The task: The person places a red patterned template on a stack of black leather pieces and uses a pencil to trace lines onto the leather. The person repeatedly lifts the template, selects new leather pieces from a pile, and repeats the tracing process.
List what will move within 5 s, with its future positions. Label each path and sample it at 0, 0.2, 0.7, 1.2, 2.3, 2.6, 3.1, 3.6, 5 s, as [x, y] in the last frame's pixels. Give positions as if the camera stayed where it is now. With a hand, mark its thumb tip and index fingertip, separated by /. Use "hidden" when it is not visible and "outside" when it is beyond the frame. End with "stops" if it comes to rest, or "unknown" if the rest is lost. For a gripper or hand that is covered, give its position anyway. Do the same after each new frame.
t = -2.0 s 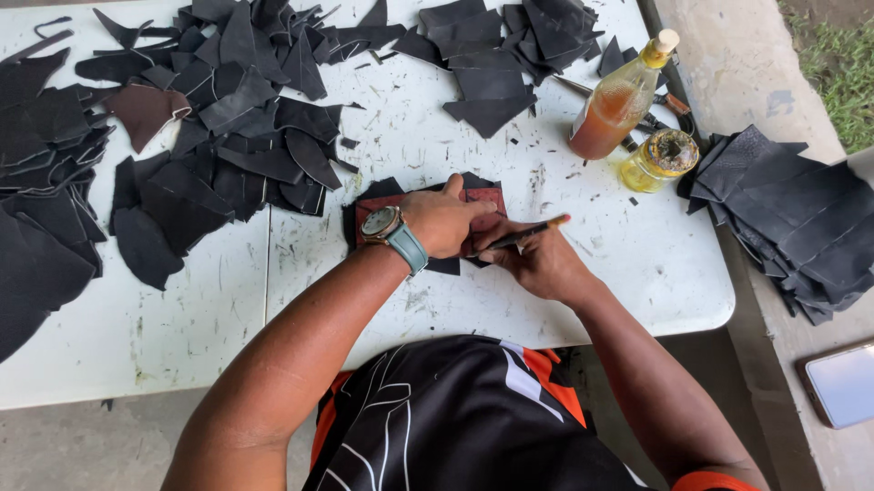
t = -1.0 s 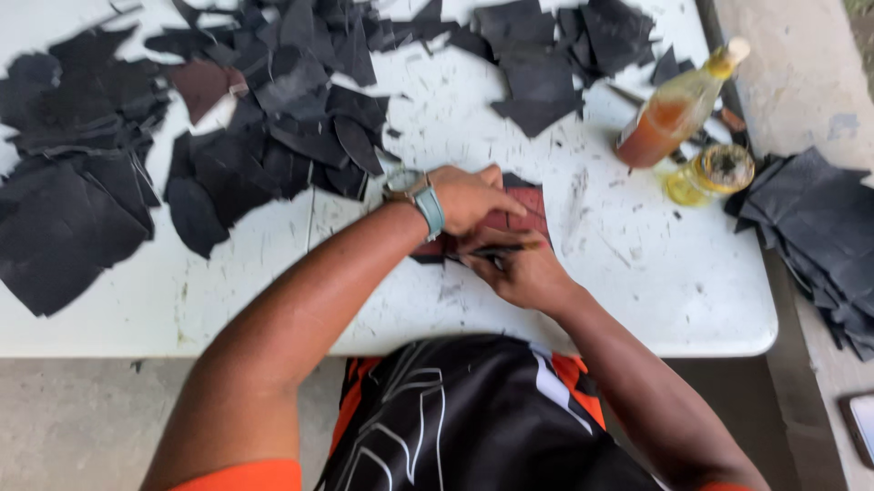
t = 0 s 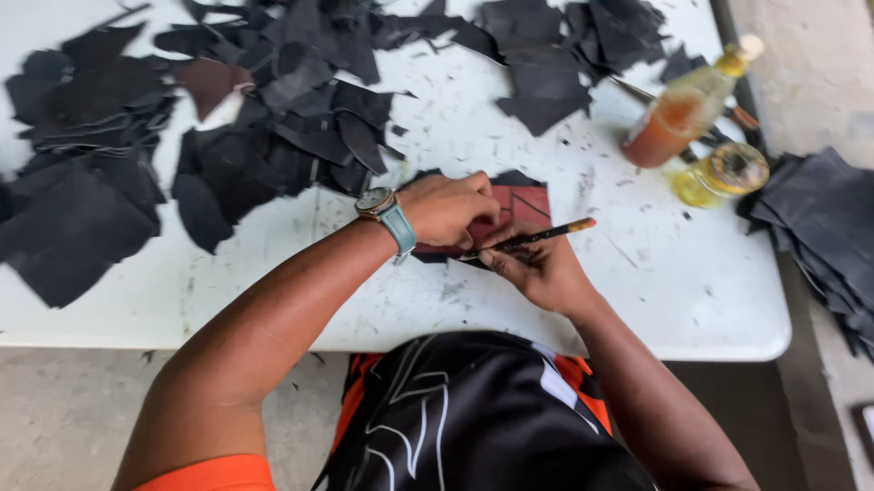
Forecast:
black pencil with eraser: [533, 239] [493, 252] [462, 258] [472, 243] [457, 163] [401, 193] [405, 189] [390, 160] [580, 137]
left hand: [458, 246]/[492, 219] [442, 243]/[489, 223] [441, 237]/[486, 224] [435, 251]/[484, 227] [507, 283]/[494, 238] [511, 279]/[491, 249] [508, 278]/[492, 243] [506, 267]/[500, 241] [498, 235]/[533, 205]
right hand: [492, 257]/[491, 248] [461, 263]/[461, 252] [434, 269]/[432, 257] [445, 261]/[444, 252] [424, 206]/[428, 202] [391, 229]/[410, 225] [396, 230]/[414, 223] [389, 192]/[396, 181] [552, 171]/[553, 170]

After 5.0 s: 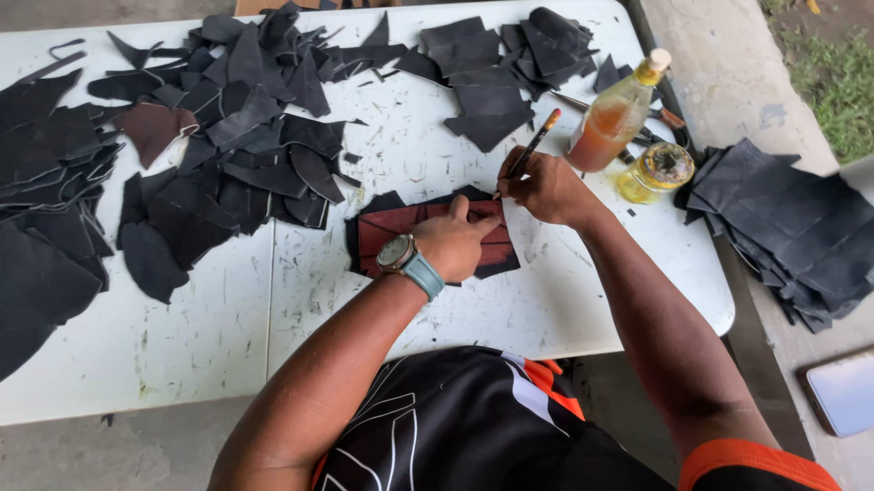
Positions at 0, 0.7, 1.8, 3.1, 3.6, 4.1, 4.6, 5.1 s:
red patterned template: [434, 237] [434, 237] [434, 237] [434, 237] [434, 237] [437, 181] stops
black pencil with eraser: [527, 153] [560, 142] [644, 157] [740, 166] [669, 185] [602, 202] [437, 208] [252, 279]
black leather patchwork panel: [432, 237] [432, 237] [512, 220] [531, 182] [756, 184] stops
black leather patchwork panel: [173, 232] [173, 232] [173, 232] [173, 232] [173, 232] [173, 232] [144, 243] [89, 228]
left hand: [463, 252]/[493, 219] [464, 252]/[486, 207] [459, 218]/[467, 209] [453, 189]/[473, 149] [490, 302]/[488, 268] [452, 240]/[429, 188] [244, 266]/[185, 213] [70, 221]/[91, 239]
right hand: [506, 186]/[507, 185] [531, 187]/[526, 180] [611, 211]/[595, 194] [657, 215]/[655, 199] unknown

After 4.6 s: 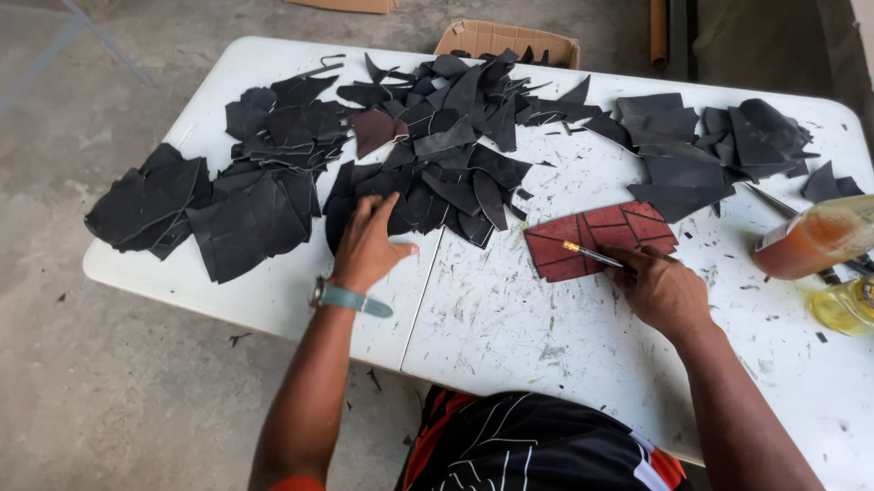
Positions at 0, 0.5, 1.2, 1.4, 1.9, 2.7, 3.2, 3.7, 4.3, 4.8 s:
red patterned template: [601, 240] [601, 240] [601, 240] [601, 240] [601, 240] [604, 243] [608, 248] [615, 323] [608, 326] [599, 309]
black pencil with eraser: [601, 258] [423, 262] [707, 235] [707, 235] [707, 235] [707, 235] [694, 161] [731, 245] stops
black leather patchwork panel: [358, 207] [326, 184] [682, 266] [688, 296] [696, 318] [629, 304] [627, 310] [616, 318] [621, 315] [634, 302]
left hand: [414, 250]/[391, 195] [322, 177]/[322, 194] [578, 279]/[589, 262] [601, 271]/[612, 254] [601, 305]/[609, 297] [543, 288]/[561, 277] [541, 279]/[553, 279] [525, 257]/[547, 280] [547, 301]/[560, 282] [537, 290]/[555, 272]
right hand: [606, 270]/[606, 248] [453, 245]/[426, 212] [646, 279]/[621, 232] [639, 308]/[625, 267] [673, 332]/[690, 285] [670, 251]/[654, 229] [618, 256]/[610, 215] [613, 306]/[607, 283] [647, 323]/[658, 270] [670, 327]/[659, 301]

